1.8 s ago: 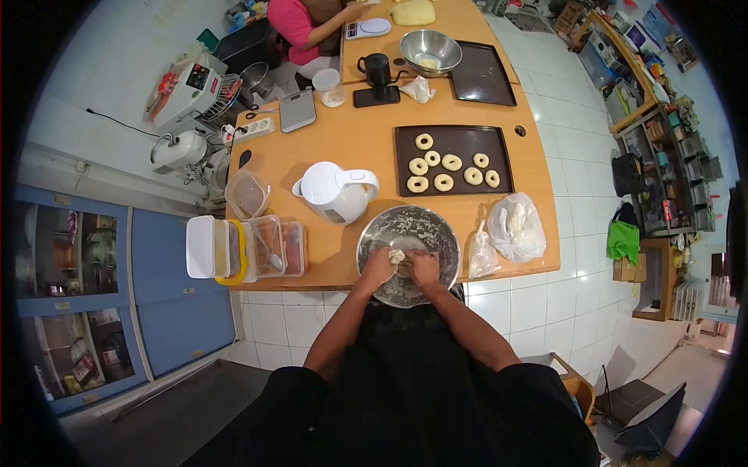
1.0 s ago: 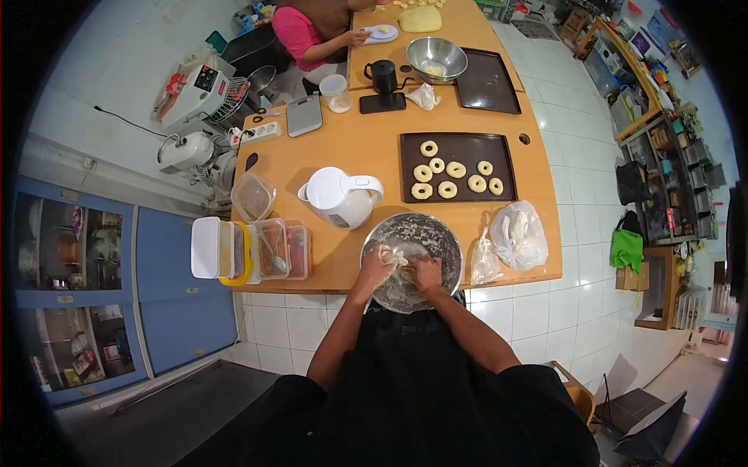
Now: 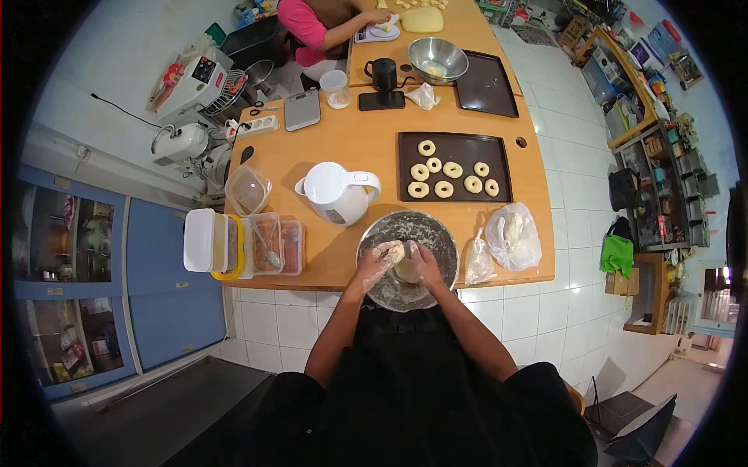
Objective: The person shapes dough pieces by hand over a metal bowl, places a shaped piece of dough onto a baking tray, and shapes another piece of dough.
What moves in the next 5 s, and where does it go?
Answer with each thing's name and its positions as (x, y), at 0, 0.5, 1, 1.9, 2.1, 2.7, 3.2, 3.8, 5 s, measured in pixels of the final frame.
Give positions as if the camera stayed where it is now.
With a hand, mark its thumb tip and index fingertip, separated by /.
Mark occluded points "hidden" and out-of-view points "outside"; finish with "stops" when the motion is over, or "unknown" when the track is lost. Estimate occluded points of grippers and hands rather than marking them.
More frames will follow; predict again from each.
small piece of dough: (395, 252) (405, 254) (418, 254) (421, 260) (421, 256) (420, 259) (425, 261) (412, 263) (400, 270)
left hand: (398, 255)/(400, 245) (402, 234)/(403, 229) (404, 235)/(410, 233) (413, 246)/(403, 230) (415, 240)/(403, 221) (437, 252)/(422, 220) (427, 256)/(420, 230) (400, 239)/(387, 218) (382, 215)/(373, 197)
right hand: (411, 249)/(408, 242) (416, 243)/(395, 241) (426, 238)/(405, 236) (424, 239)/(406, 235) (428, 233)/(408, 228) (432, 236)/(417, 218) (441, 236)/(420, 226) (421, 245)/(406, 233) (413, 248)/(393, 240)

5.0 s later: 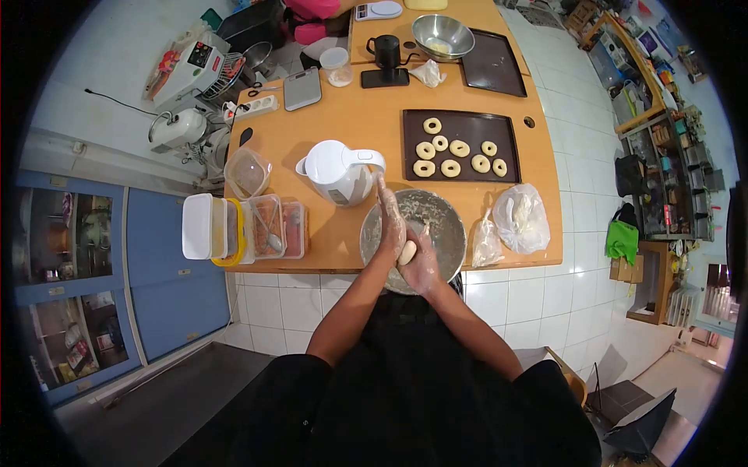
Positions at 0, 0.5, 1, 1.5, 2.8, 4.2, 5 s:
small piece of dough: (407, 252) (414, 245) (418, 243) (419, 248) (426, 234) (417, 237) (419, 239)
left hand: (388, 194)/(378, 176) (419, 230)/(424, 221) (378, 211)/(403, 190) (381, 212)/(401, 189) (381, 207)/(395, 179) (395, 205)/(401, 194) (414, 220)/(398, 203)
right hand: (421, 230)/(399, 221) (455, 221)/(425, 212) (425, 218)/(413, 207) (432, 215)/(420, 205) (434, 210)/(422, 200) (425, 228)/(413, 223) (426, 223)/(415, 217)

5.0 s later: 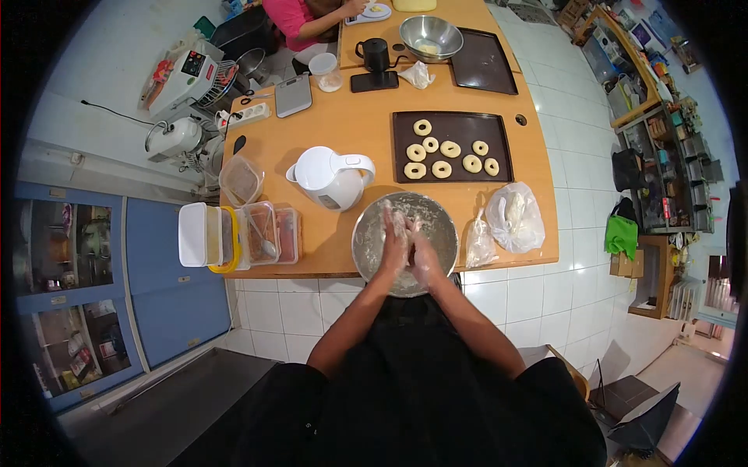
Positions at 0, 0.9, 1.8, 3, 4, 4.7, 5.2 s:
small piece of dough: (409, 242) (405, 232) (397, 239) (404, 244) (411, 237) (429, 243) (421, 240)
left hand: (403, 222)/(388, 206) (393, 213)/(381, 197) (371, 203)/(396, 196) (395, 212)/(395, 198) (400, 217)/(411, 200) (435, 242)/(431, 211) (423, 232)/(416, 207)
right hand: (415, 226)/(405, 220) (409, 220)/(398, 208) (397, 231)/(403, 209) (408, 230)/(395, 220) (402, 221)/(416, 192) (452, 203)/(440, 189) (450, 202)/(429, 189)

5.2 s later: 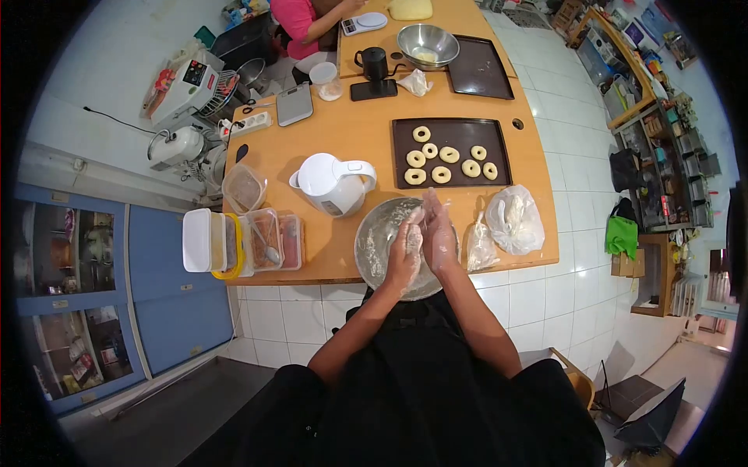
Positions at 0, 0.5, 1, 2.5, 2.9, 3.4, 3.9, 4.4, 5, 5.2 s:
small piece of dough: (423, 242) (417, 243) (406, 245) (425, 244) (428, 246) (432, 249) (427, 253) (428, 247) (421, 249) (421, 249)
left hand: (424, 234)/(417, 211) (386, 207)/(378, 189) (402, 208)/(385, 187) (419, 205)/(398, 183) (435, 217)/(412, 191) (439, 230)/(420, 203) (403, 212)/(405, 200) (429, 249)/(429, 235) (414, 251)/(414, 240) (414, 255)/(415, 241)
right hand: (450, 204)/(429, 192) (432, 209)/(412, 199) (414, 224)/(394, 217) (443, 223)/(412, 216) (446, 221)/(411, 214) (452, 220)/(416, 211) (448, 219)/(414, 216) (449, 214)/(423, 216) (429, 240)/(425, 239) (429, 241)/(425, 240)

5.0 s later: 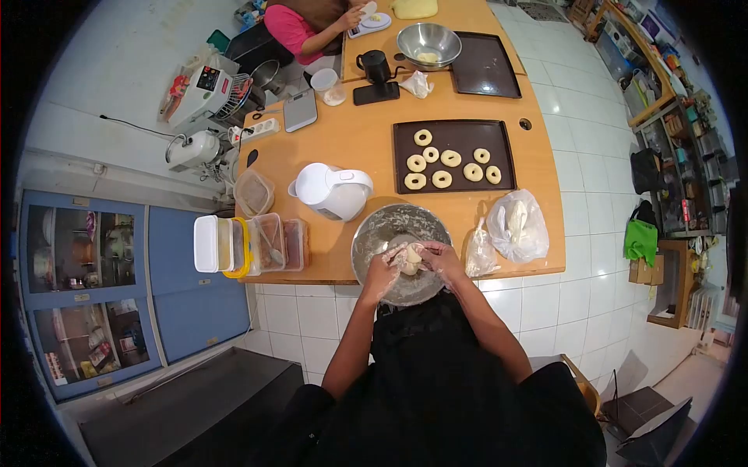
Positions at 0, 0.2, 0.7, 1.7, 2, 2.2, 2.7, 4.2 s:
left hand: (403, 259)/(405, 248) (403, 263)/(406, 249) (406, 264)/(406, 253) (407, 269)/(403, 257) (410, 272)/(404, 255) (408, 273)/(403, 256) (409, 270)/(406, 262) (405, 272)/(403, 263)
right hand: (419, 248)/(416, 247) (419, 249)/(417, 247) (417, 256)/(412, 251) (413, 263)/(410, 254) (417, 261)/(413, 253) (417, 262)/(412, 254) stops

